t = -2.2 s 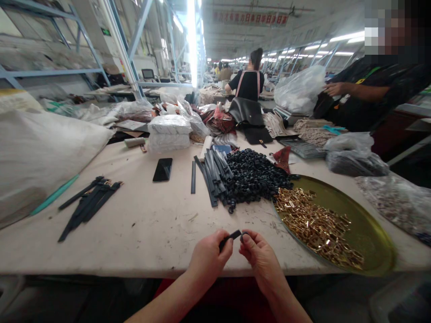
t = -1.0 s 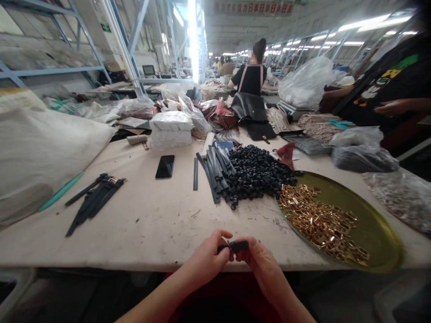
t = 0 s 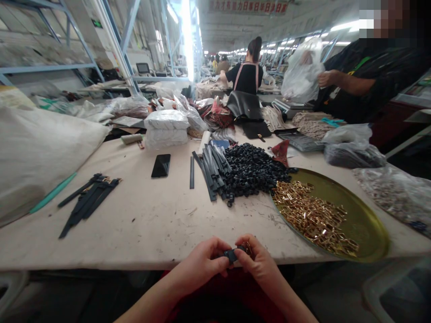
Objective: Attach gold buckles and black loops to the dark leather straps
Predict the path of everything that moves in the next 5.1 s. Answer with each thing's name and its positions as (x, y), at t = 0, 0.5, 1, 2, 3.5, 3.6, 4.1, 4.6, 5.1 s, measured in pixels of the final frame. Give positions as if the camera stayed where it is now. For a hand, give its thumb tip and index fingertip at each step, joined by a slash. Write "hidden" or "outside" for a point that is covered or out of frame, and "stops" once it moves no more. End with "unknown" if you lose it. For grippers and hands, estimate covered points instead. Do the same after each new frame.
dark leather strap with gold buckle: (229, 256) (232, 259) (233, 262) (205, 244) (196, 246) stops
dark leather strap: hidden hidden hidden hidden (200, 253) (198, 255) (201, 256) (225, 237) (226, 228)
small black loop: hidden hidden hidden hidden hidden (227, 204) (231, 218) (226, 236) hidden
left hand: (230, 262)/(233, 257) (230, 264)/(234, 258) (229, 265)/(232, 263) (217, 206)/(216, 207) (213, 233)/(220, 232) (211, 236)/(218, 229) (216, 232)/(221, 235) (224, 244)/(224, 255) (226, 233)/(228, 238)
right hand: (235, 249)/(237, 245) (236, 260)/(235, 264) (236, 259)/(234, 262) (226, 228)/(225, 228) (227, 207)/(225, 209) (227, 205)/(227, 207) (231, 216)/(230, 215) (230, 238)/(229, 231) (255, 217)/(254, 209)

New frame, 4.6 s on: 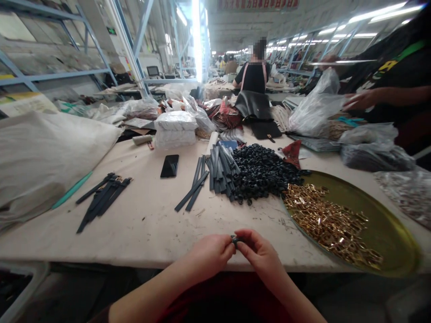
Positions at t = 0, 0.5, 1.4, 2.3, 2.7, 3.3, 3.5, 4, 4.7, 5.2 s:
dark leather strap: (233, 240) (235, 232) (233, 223) (239, 241) (237, 245) (242, 244) (243, 245) (241, 248) (243, 243) (239, 240)
gold buckle: hidden hidden (243, 233) (247, 235) (240, 240) (237, 246) (236, 248) (234, 250) hidden hidden
left hand: (232, 248)/(233, 259) (234, 236)/(236, 241) (241, 232)/(240, 237) (238, 250)/(241, 259) (239, 252)/(241, 257) (240, 249)/(239, 258) (240, 250)/(240, 259) (239, 250)/(238, 260) (245, 249)/(244, 249) (242, 246)/(240, 253)
right hand: (239, 242)/(238, 235) (265, 221)/(264, 212) (244, 235)/(243, 239) (251, 236)/(247, 231) (243, 242)/(237, 239) (245, 245)/(243, 250) (245, 244)/(244, 250) (246, 248)/(244, 249) (263, 228)/(255, 240) (285, 193)/(284, 195)

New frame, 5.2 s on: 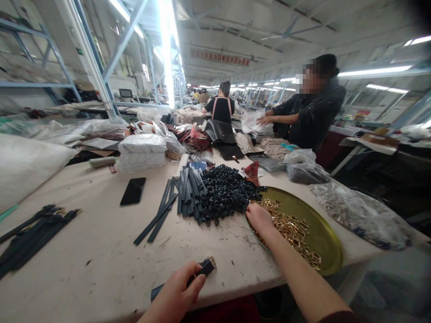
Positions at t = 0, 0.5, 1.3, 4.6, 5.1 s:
dark leather strap: (202, 270) (200, 252) (200, 263) (215, 281) (215, 282)
small black loop: hidden (220, 243) (209, 265) hidden hidden
left hand: (204, 277)/(204, 286) (204, 254)/(205, 263) (200, 268)/(202, 272) unknown
right hand: (247, 212)/(246, 214) (220, 248)/(222, 248) (211, 256)/(207, 255) (218, 271)/(214, 277) unknown

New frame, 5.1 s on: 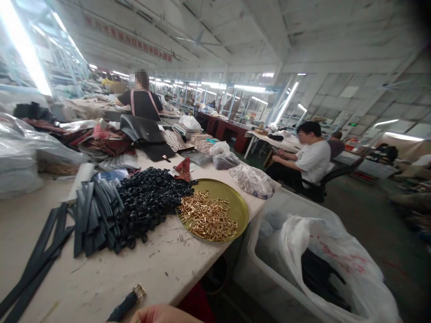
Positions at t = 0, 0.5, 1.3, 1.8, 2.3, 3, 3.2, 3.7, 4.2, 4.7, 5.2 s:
dark leather strap with gold buckle: (123, 310) (123, 310) (123, 310) (125, 321) outside hidden hidden hidden hidden hidden hidden
dark leather strap: (34, 278) (34, 278) (34, 278) (34, 278) (34, 278) (43, 278) outside outside outside outside (123, 316)
small black loop: hidden hidden hidden hidden hidden hidden (136, 250) (135, 275) (122, 308) outside hidden

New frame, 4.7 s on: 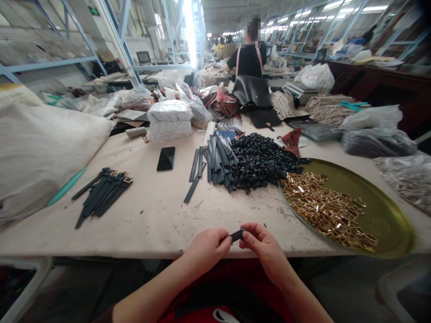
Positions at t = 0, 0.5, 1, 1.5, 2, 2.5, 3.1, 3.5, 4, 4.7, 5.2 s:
dark leather strap: (234, 237) (246, 229) (241, 227) (237, 228) (245, 227) (238, 229) (240, 234) (243, 236) (242, 239) (231, 221) (232, 221)
gold buckle: hidden hidden hidden (284, 183) (239, 229) (231, 234) (233, 240) (235, 241) (237, 244) hidden hidden
small black loop: hidden hidden hidden hidden hidden hidden hidden hidden hidden (247, 189) (240, 219)
left hand: (232, 238)/(229, 251) (240, 235)/(242, 226) (239, 232)/(239, 242) (238, 231)/(238, 242) (238, 235)/(242, 244) (237, 236)/(234, 243) (239, 239)/(237, 249) (239, 241)/(238, 255) (244, 250)/(236, 255) (231, 224)/(231, 230) (232, 223)/(231, 232)
right hand: (243, 234)/(242, 230) (240, 235)/(238, 232) (284, 188)/(285, 187) (283, 193)/(279, 190) (241, 230)/(234, 222) (240, 236)/(236, 237) (237, 239)/(237, 241) (238, 242)/(239, 243) (240, 242)/(243, 245) (245, 191)/(247, 194) (242, 218)/(240, 221)

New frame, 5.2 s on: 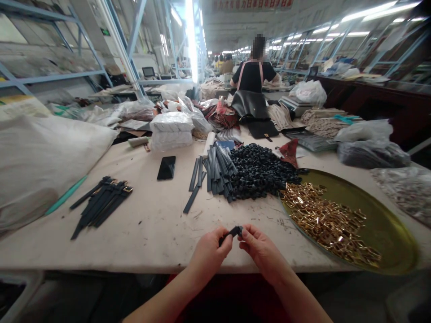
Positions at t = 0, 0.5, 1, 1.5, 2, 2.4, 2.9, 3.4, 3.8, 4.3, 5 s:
dark leather strap: (232, 233) (233, 249) (233, 253) (229, 262) (230, 260) (236, 268) (235, 263) (238, 265) (240, 273) (240, 274) (233, 266)
gold buckle: hidden hidden (230, 252) (237, 259) (253, 253) (256, 260) (253, 254) (254, 259) (255, 269) (252, 266) (248, 262)
small black loop: (240, 231) (239, 249) hidden hidden hidden hidden hidden hidden hidden hidden hidden
left hand: (231, 235)/(231, 245) (237, 251)/(237, 264) (229, 254)/(232, 244) (233, 262)/(230, 257) (235, 267)/(239, 260) (239, 274)/(244, 270) (238, 272)/(238, 266) (237, 270)/(243, 269) (238, 281)/(245, 273) (236, 272)/(241, 259) (232, 273)/(230, 288)
right hand: (241, 230)/(240, 234) (241, 247)/(238, 244) (246, 246)/(234, 249) (239, 260)/(233, 267) (242, 251)/(248, 257) (243, 256)/(245, 258) (242, 251)/(244, 253) (242, 262)/(243, 262) (244, 271)/(244, 274) (243, 274)/(235, 263) (241, 258)/(233, 240)

